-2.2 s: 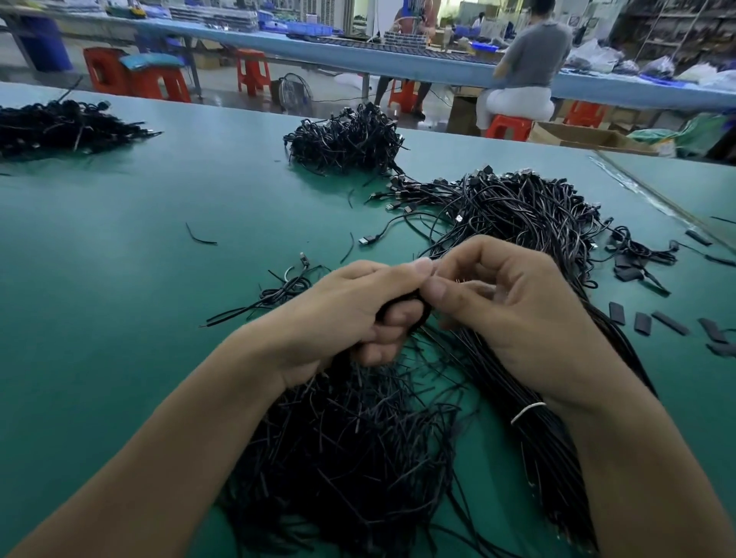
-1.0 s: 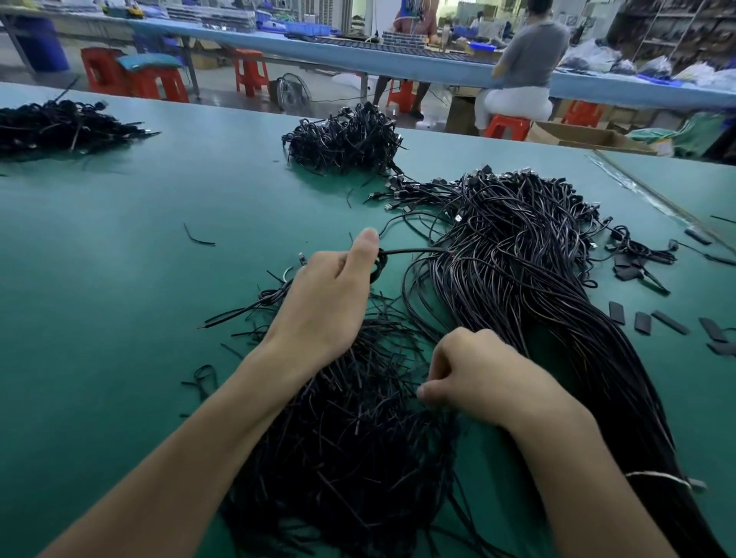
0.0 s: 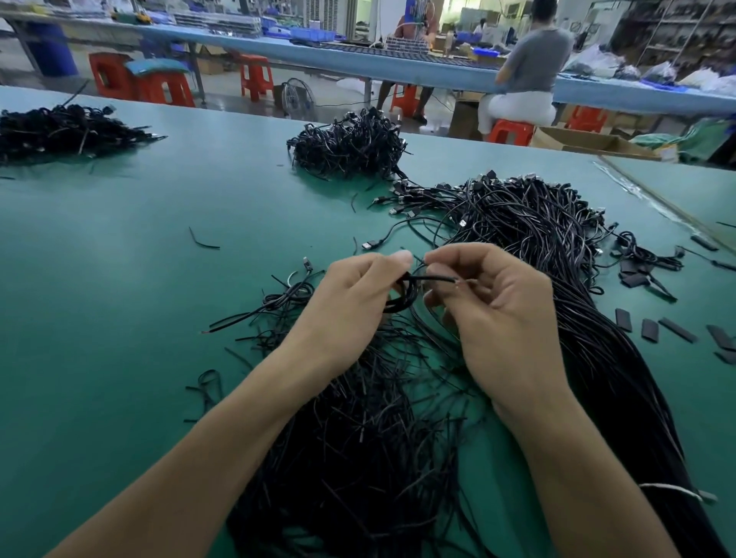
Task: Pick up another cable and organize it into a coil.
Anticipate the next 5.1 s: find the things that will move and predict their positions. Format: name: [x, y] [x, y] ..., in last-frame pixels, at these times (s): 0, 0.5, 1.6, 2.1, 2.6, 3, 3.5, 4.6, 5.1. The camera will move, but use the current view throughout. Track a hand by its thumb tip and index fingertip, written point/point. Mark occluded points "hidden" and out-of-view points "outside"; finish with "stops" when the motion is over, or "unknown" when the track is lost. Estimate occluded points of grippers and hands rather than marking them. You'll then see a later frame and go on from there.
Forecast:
black USB cable: [401, 293] [382, 261] [374, 339] [404, 335] [397, 339] [401, 336] [418, 313] [431, 258] [419, 255]
black twist tie: [423, 269] [394, 276] hidden [411, 308] hidden hidden hidden hidden hidden
left hand: [411, 245]/[403, 307] [363, 209]/[419, 245] [399, 266]/[377, 332] [456, 399]/[447, 364] [417, 363]/[404, 370] [423, 352]/[434, 369] [438, 289]/[464, 302] [436, 274]/[407, 224] [432, 269]/[444, 254]
right hand: [426, 273]/[423, 264] [398, 288]/[403, 296] [389, 305]/[385, 309] [410, 315]/[413, 321] [400, 330]/[390, 331] [409, 319]/[406, 310] [439, 277]/[445, 269] [442, 264]/[468, 271] [440, 270]/[461, 276]

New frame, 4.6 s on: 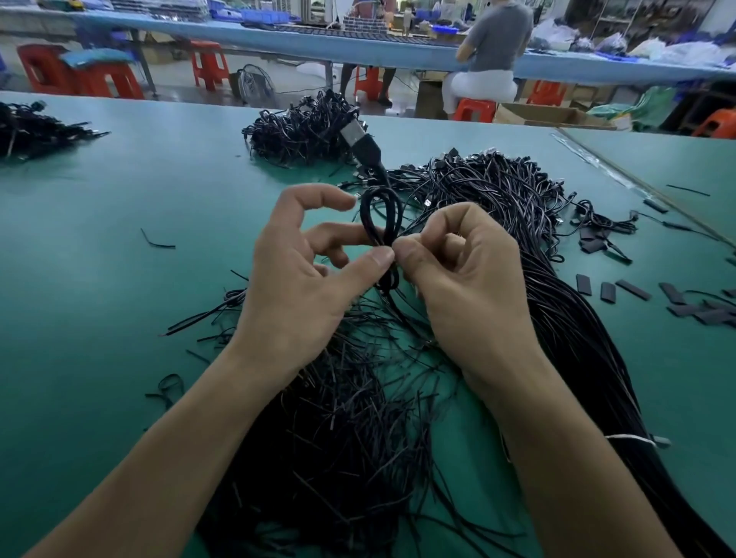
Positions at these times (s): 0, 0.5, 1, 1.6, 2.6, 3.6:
black USB cable: [383, 236] [372, 234] [386, 267] [395, 274] [371, 266] [374, 258]
left hand: [390, 252]/[355, 203] [387, 248]/[397, 231] [354, 250]/[389, 244] [375, 262]/[404, 255] [384, 252]/[362, 214] [371, 265]/[372, 257]
right hand: [396, 242]/[421, 246] [396, 248]/[415, 252] [397, 253]/[425, 259] [404, 253]/[435, 255] [382, 264]/[407, 275] [395, 264]/[415, 260]

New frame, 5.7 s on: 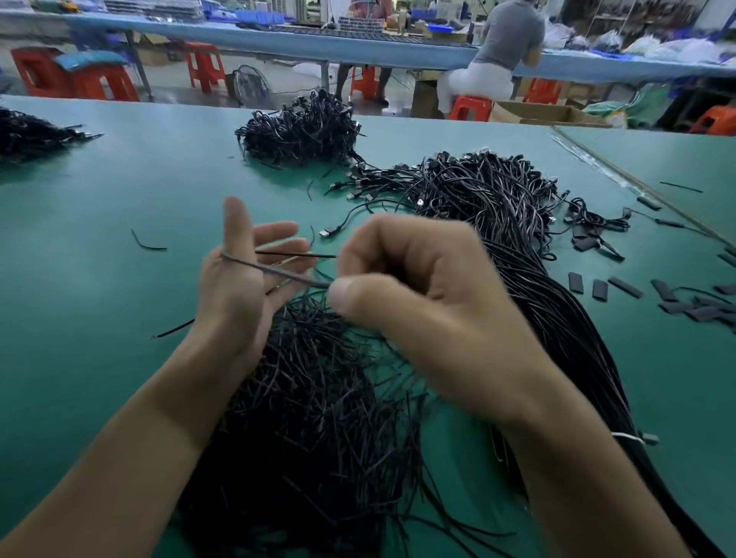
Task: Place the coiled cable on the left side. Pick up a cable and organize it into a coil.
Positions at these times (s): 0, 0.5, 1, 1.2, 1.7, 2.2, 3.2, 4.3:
black USB cable: [282, 272] [307, 266] [340, 276] [344, 246] [345, 249] [371, 256] [352, 306] [326, 265]
left hand: [229, 204]/[302, 236] [263, 193]/[243, 233] [352, 283]/[333, 270] [336, 234]/[309, 276] [342, 239]/[332, 255] [368, 251]/[351, 321] [377, 263]/[405, 320] [335, 218]/[337, 264]
right hand: [323, 299]/[349, 315] [427, 276]/[446, 288] [326, 281]/[329, 272] [421, 227]/[411, 258] [386, 292]/[382, 239] [398, 234]/[388, 259] [378, 262]/[393, 275] [374, 252]/[364, 279]

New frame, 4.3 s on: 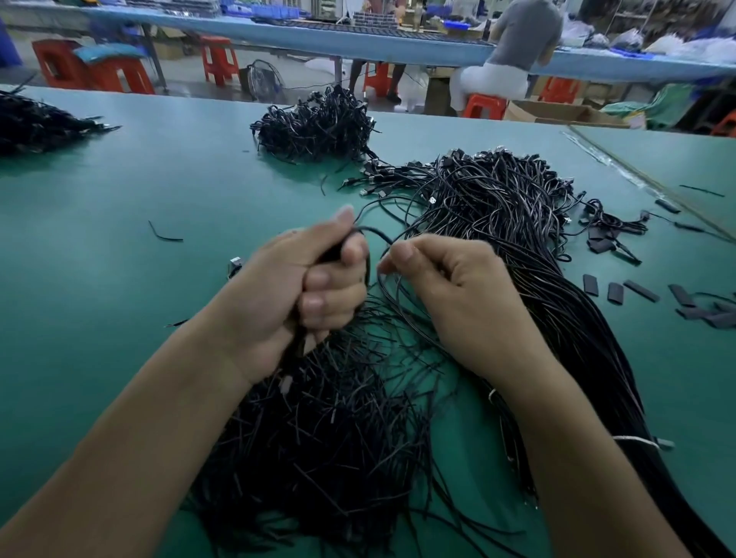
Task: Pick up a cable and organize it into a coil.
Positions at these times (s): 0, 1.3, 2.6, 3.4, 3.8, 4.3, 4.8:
black USB cable: [343, 259] [354, 312] [327, 251] [361, 270] [323, 239] [333, 256] [344, 303]
black twist tie: hidden hidden hidden [368, 241] [313, 239] [315, 242] hidden
left hand: [353, 211]/[356, 257] [378, 262]/[370, 300] [325, 209]/[309, 287] [361, 227]/[354, 296] [304, 190]/[349, 216] [336, 216]/[338, 273] [360, 256]/[358, 289]
right hand: [391, 246]/[380, 273] [365, 289]/[380, 290] [356, 356]/[369, 349] [375, 241]/[378, 244] [332, 266]/[323, 275] [339, 285]/[340, 281] [351, 297]/[343, 293]

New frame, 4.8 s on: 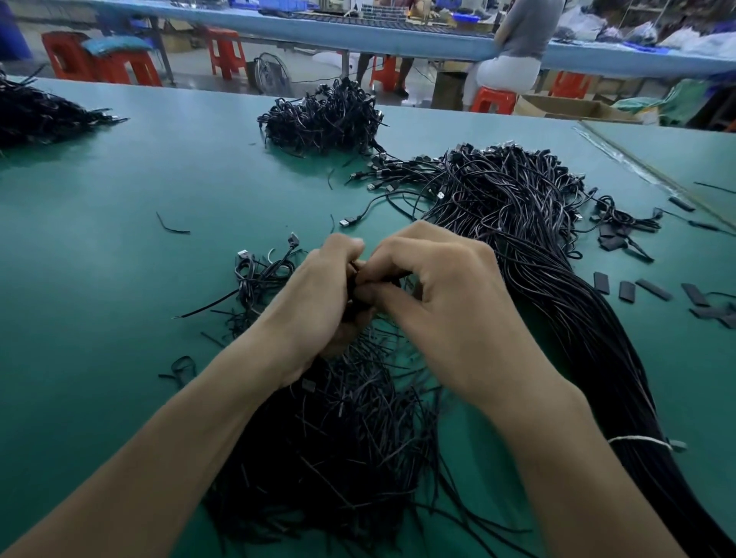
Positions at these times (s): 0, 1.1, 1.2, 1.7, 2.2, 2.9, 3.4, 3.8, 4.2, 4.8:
black USB cable: [354, 297] [361, 309] [360, 307] [359, 316] [361, 319] [390, 257] [410, 260] [390, 244] [384, 275] [403, 252]
left hand: [370, 250]/[368, 282] [379, 299]/[381, 306] [381, 297]/[381, 305] [373, 304]/[388, 317] [378, 307]/[398, 315] [415, 259]/[410, 238] [423, 240]/[419, 239] [412, 255]/[380, 230] [367, 218]/[399, 232] [427, 266]/[395, 244]
right hand: [362, 290]/[354, 286] [375, 292]/[379, 291] [375, 289]/[376, 287] [380, 303]/[374, 290] [383, 295]/[385, 288] [401, 243]/[426, 242] [414, 241]/[449, 245] [407, 244]/[445, 243] [395, 254]/[426, 261] [418, 236]/[457, 252]

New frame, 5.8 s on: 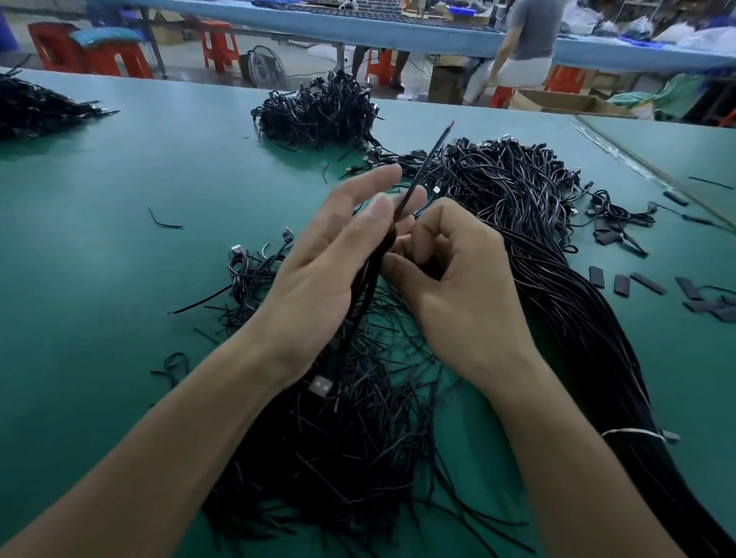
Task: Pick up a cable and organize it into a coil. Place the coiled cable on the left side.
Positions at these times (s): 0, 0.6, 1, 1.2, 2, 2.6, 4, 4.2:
black USB cable: [375, 262] [397, 254] [397, 244] [399, 226] [414, 222] [262, 257] hidden [235, 268]
black USB cable: hidden hidden hidden hidden hidden hidden [323, 248] [353, 255]
left hand: [382, 201]/[409, 175] [408, 249]/[387, 210] [409, 275]/[411, 273] [404, 267]/[401, 251] [386, 252]/[397, 210] [250, 254]/[254, 244] [254, 152]/[244, 179] [345, 224]/[330, 236]
right hand: [380, 259]/[411, 260] [420, 236]/[445, 258] [409, 231]/[445, 253] [409, 231]/[458, 253] [406, 243]/[462, 245] [423, 321]/[437, 307] [458, 275]/[455, 285] [396, 291]/[369, 246]

